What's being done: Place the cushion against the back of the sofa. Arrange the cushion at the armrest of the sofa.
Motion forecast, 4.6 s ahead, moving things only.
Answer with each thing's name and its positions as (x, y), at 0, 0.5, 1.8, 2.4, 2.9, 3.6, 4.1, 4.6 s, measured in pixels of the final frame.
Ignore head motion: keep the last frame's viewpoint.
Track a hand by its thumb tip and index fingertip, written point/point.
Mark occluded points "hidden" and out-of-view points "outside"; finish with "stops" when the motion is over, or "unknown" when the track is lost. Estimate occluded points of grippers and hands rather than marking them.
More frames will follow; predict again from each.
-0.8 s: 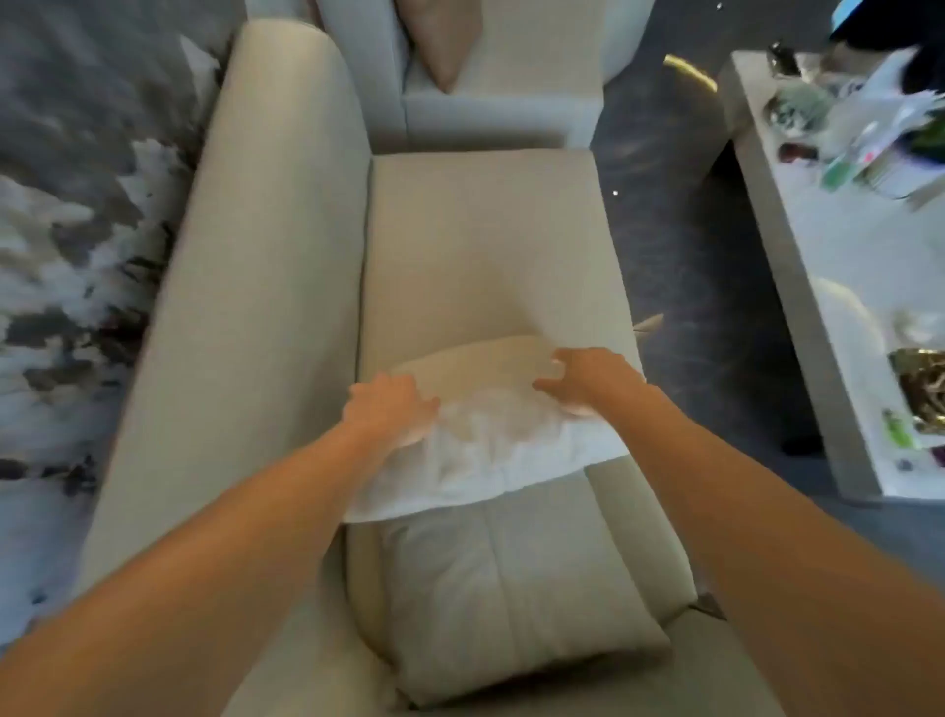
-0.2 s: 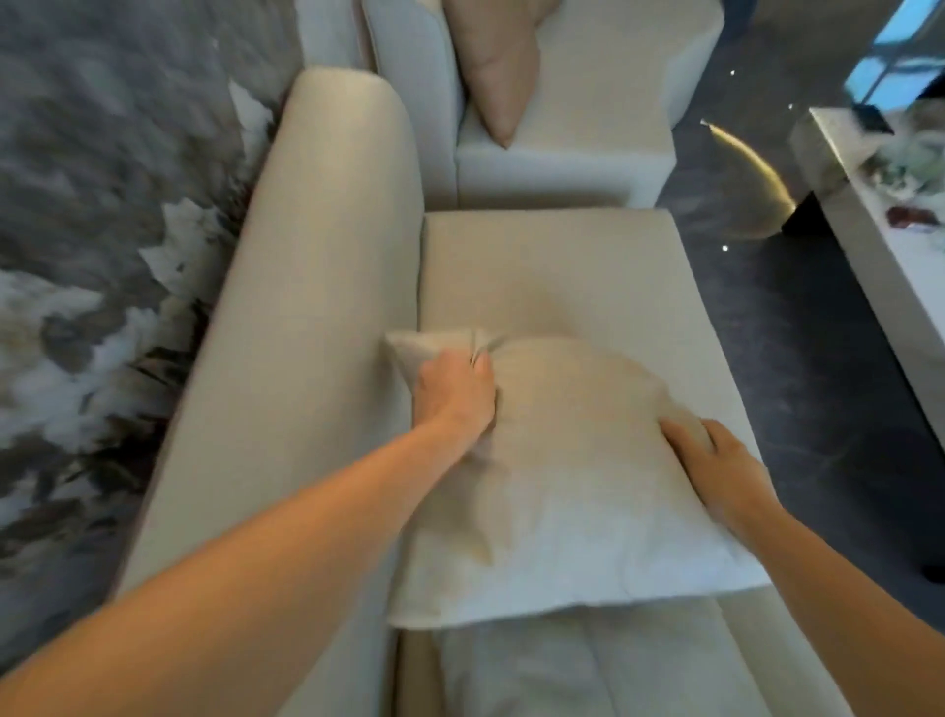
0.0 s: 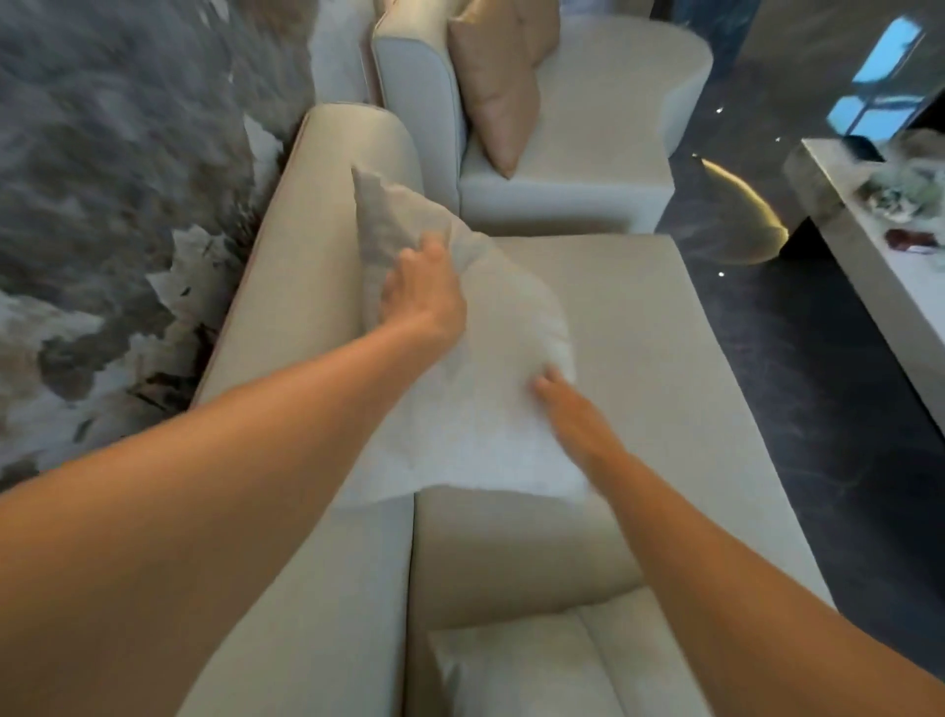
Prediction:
light beige cushion: (465, 362) (455, 326) stops
light beige cushion with seam: (561, 673) (561, 673) outside (384, 609) stops
cream curved sofa section: (539, 525) (539, 525) (539, 525) (575, 627) (580, 604) (560, 558) (545, 530) (532, 519)
left hand: (449, 275)/(436, 259) (501, 518)/(511, 482) outside unknown
right hand: (536, 380)/(543, 362) (616, 552)/(614, 519) outside unknown

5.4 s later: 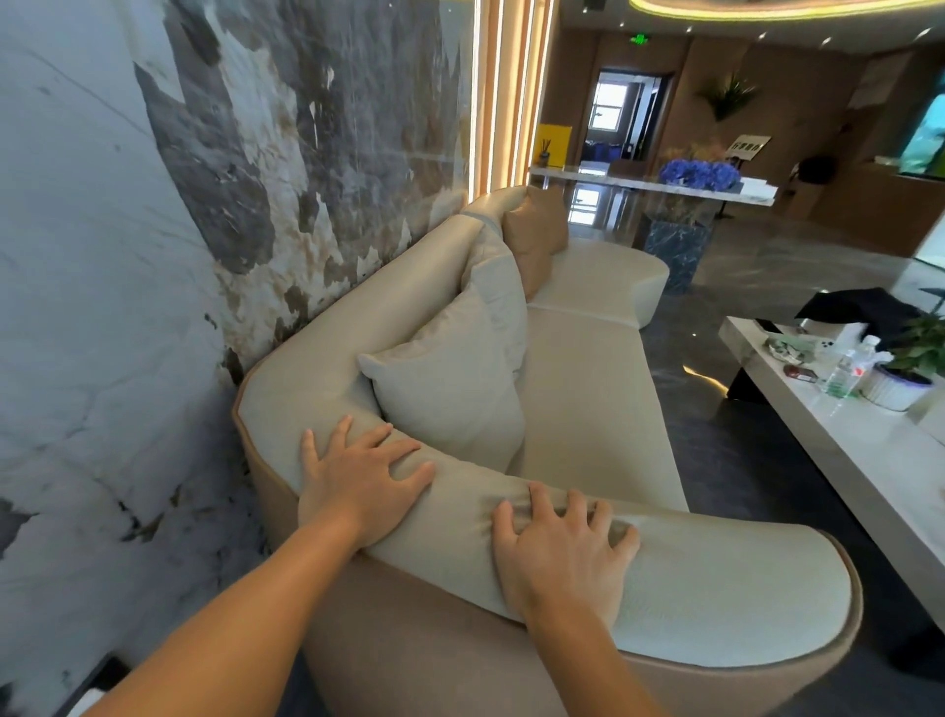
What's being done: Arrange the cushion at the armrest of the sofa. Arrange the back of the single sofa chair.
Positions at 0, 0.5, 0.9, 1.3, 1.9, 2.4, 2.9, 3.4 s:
cream curved sofa section: (524, 444) (502, 461) stops
left hand: (435, 458)/(420, 439) (432, 561)/(422, 544) unknown
right hand: (510, 501)/(532, 488) (548, 598)/(550, 538) unknown

